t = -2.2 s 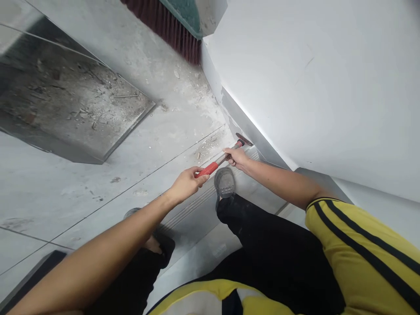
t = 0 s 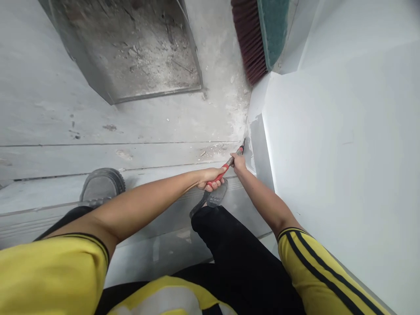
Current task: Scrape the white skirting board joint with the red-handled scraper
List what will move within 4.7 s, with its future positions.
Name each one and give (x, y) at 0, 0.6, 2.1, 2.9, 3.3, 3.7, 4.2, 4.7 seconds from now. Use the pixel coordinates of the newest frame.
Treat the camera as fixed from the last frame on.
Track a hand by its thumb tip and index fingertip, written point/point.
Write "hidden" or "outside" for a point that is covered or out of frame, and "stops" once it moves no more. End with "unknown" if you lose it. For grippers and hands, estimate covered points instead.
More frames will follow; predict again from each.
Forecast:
red-handled scraper: (229, 163) (225, 164) (226, 144) (222, 146) (227, 150) (232, 145) (230, 145) (225, 144)
left hand: (225, 162)/(221, 178) (221, 165)/(214, 180) (214, 151)/(220, 143) (203, 150)/(210, 142) (212, 153)/(217, 144) (215, 148)/(220, 141) (215, 144)/(220, 137) (210, 145)/(214, 139)
right hand: (229, 151)/(233, 154) (227, 154)/(230, 157) (229, 142)/(232, 142) (229, 145)/(231, 144) (232, 146)/(236, 147) (233, 142)/(237, 143) (233, 139)/(237, 141) (230, 142)/(233, 142)

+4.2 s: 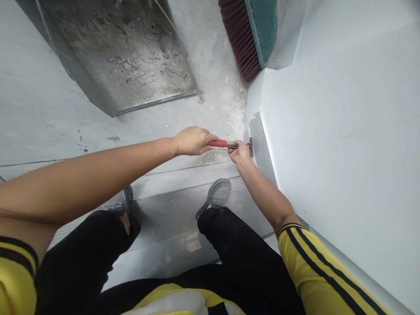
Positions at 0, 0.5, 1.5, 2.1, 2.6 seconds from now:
left hand: (214, 144)/(219, 137) (209, 146)/(214, 139) (213, 149)/(218, 143) (201, 147)/(206, 139) (203, 144)/(207, 137)

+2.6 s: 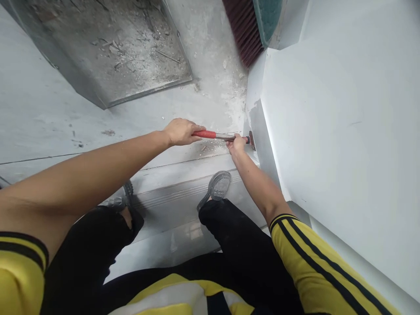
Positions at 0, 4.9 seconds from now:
red-handled scraper: (221, 136) (221, 145)
left hand: (201, 139)/(204, 131) (200, 147)/(203, 139)

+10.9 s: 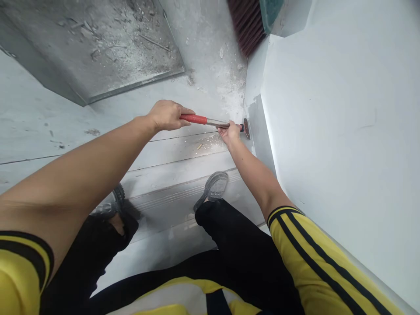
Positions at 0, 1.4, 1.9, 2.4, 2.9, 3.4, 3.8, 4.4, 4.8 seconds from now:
red-handled scraper: (213, 123) (220, 147) (221, 154) (220, 152) (219, 150) (217, 153) (223, 153) (223, 153) (217, 152)
left hand: (191, 122)/(194, 114) (199, 156)/(202, 146) (199, 162)/(202, 151) (198, 163)/(201, 151) (197, 158)/(198, 147) stops

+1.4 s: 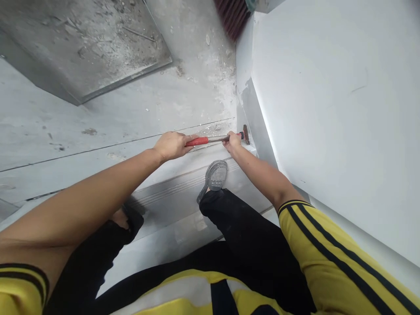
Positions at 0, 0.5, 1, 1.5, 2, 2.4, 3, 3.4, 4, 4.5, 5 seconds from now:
red-handled scraper: (215, 139) (217, 146) (216, 144) (215, 141) (213, 144) (219, 144) (219, 144) (213, 144) (213, 150) (218, 147) (222, 144)
left hand: (194, 148)/(197, 139) (195, 154)/(198, 143) (195, 155)/(197, 143) (193, 150)/(194, 140) (195, 152)/(197, 141) (196, 152)/(198, 141) (196, 151)/(198, 141) (194, 151)/(196, 140) (196, 161)/(193, 155) (194, 266)/(177, 219) (226, 171)/(211, 166)
right hand: (228, 136)/(231, 136) (230, 139)/(233, 139) (231, 139)/(234, 140) (226, 136)/(229, 138) (228, 138)/(231, 139) (231, 138)/(236, 139) (232, 137)/(236, 139) (228, 137)/(231, 138) (226, 139)/(226, 143) (214, 134)/(216, 138) (215, 126)/(216, 126)

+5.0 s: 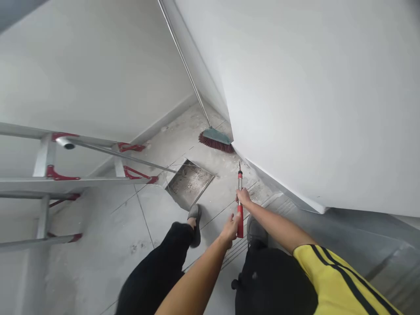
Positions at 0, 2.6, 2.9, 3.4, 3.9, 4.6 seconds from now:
red-handled scraper: (240, 199) (248, 189) (247, 190) (241, 185) (243, 188) (245, 188)
left hand: (238, 214)/(237, 217) (238, 198)/(244, 197) stops
right hand: (235, 191)/(237, 191) (248, 178)/(249, 178) (246, 176)/(247, 176) stops

